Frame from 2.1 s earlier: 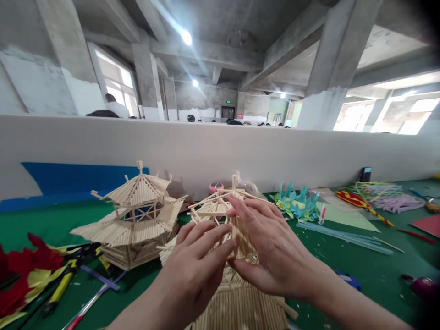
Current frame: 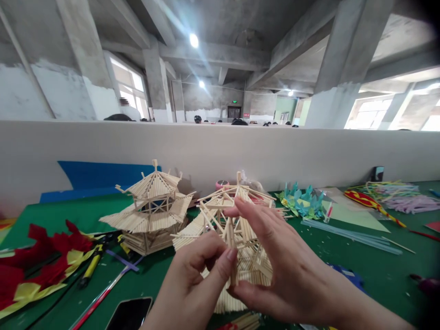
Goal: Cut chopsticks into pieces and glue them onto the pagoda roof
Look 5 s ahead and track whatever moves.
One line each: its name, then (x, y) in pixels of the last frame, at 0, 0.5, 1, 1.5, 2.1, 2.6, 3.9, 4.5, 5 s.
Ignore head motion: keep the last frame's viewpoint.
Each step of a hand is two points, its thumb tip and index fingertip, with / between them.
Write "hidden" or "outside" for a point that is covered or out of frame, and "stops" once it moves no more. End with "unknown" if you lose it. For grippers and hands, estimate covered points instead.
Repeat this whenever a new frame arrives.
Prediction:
short wooden chopstick piece: (232, 251) (234, 256) (234, 255) (236, 247) (236, 247) (239, 250) (233, 245) (218, 241) (226, 236)
left hand: (236, 250)/(229, 282) (241, 252)/(238, 284) (243, 256)/(240, 286) (233, 239)/(237, 275) (245, 254)/(242, 261) (243, 242)/(242, 273) (239, 263)/(234, 266) (222, 247)/(220, 257) (222, 247)/(228, 249)
right hand: (243, 276)/(236, 205) (243, 284)/(239, 207) (243, 281)/(237, 205) (242, 271)/(239, 203) (241, 271)/(237, 209) (242, 271)/(234, 210) (340, 251)/(344, 224) unknown

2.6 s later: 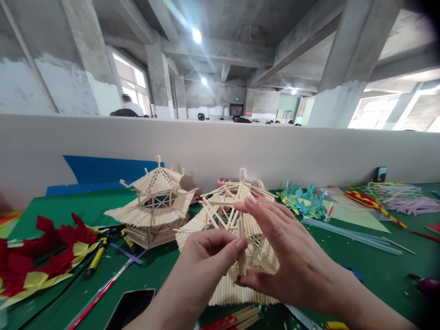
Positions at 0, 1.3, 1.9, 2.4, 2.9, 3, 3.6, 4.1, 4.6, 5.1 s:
short wooden chopstick piece: (242, 244) (236, 240) (221, 235) (229, 231) stops
blue hot glue gun: (355, 275) (355, 275) hidden hidden (288, 197) (282, 194) (258, 188) (255, 185) (261, 185) (267, 185)
left hand: (246, 237)/(245, 266) (242, 256)/(237, 260) (226, 241)/(223, 251) (225, 241)/(231, 243) stops
right hand: (245, 264)/(238, 204) (341, 249)/(345, 222) unknown

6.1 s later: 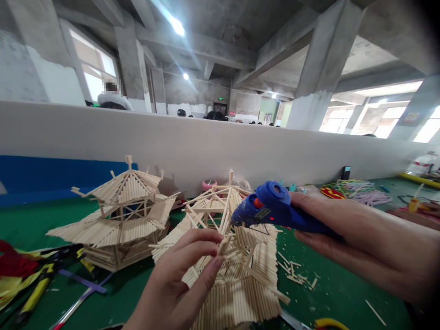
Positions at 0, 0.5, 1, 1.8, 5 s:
blue hot glue gun: (272, 210) (275, 211) (257, 194) (248, 183) (280, 215)
right hand: (307, 241)/(276, 194) (306, 243)/(274, 206) (289, 220)/(264, 200) (280, 206)/(259, 198) (323, 241)/(278, 204)

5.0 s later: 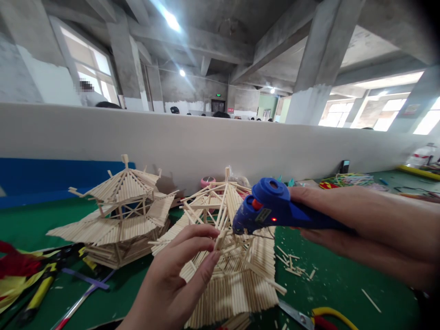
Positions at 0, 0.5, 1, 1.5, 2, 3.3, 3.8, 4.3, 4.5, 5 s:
blue hot glue gun: (272, 208) (278, 218) (278, 216) (277, 216) (275, 214) (272, 199) (271, 187) (269, 180) (266, 176) (263, 171)
right hand: (314, 233)/(270, 198) (322, 250)/(286, 192) (329, 248)/(289, 199) (320, 245)/(269, 202) (317, 246)/(265, 202) (306, 229)/(268, 195) (305, 215)/(275, 180) (296, 206)/(270, 178) (291, 200)/(267, 173) (283, 194)/(264, 169)

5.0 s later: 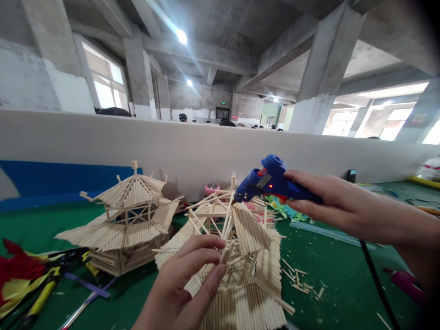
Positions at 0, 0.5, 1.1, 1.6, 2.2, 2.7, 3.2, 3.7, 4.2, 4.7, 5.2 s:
short wooden chopstick piece: (226, 252) (226, 252) (227, 253) (227, 252) (226, 252) (224, 252) (224, 234) (234, 228) (236, 221) (235, 229) (236, 230)
blue hot glue gun: (272, 182) (279, 197) (288, 206) (290, 218) (297, 231) (348, 214) (346, 277) (333, 265) stops
left hand: (218, 270)/(225, 268) (219, 270)/(224, 269) (221, 268)/(226, 267) (221, 268)/(228, 269) (221, 271)/(228, 271) (219, 267)/(228, 271) (226, 228)/(219, 248) (235, 220)/(230, 240) (237, 217)/(232, 238) (236, 219)/(230, 240) (225, 261)/(240, 247)
right hand: (292, 206)/(271, 180) (310, 226)/(281, 191) (323, 236)/(289, 200) (329, 256)/(292, 213) (339, 266)/(299, 222) (365, 252)/(348, 219) (353, 284)/(358, 292) (297, 249)/(284, 226) (241, 199)/(230, 201) (235, 199)/(234, 211) (234, 204)/(237, 215)

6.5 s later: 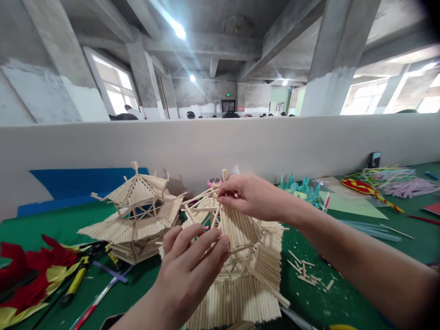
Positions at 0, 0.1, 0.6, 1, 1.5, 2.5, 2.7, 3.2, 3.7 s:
right hand: (223, 200)/(222, 209) (225, 197)/(223, 205) (232, 193)/(228, 199) (224, 199)/(224, 203) (223, 201)/(227, 201) stops

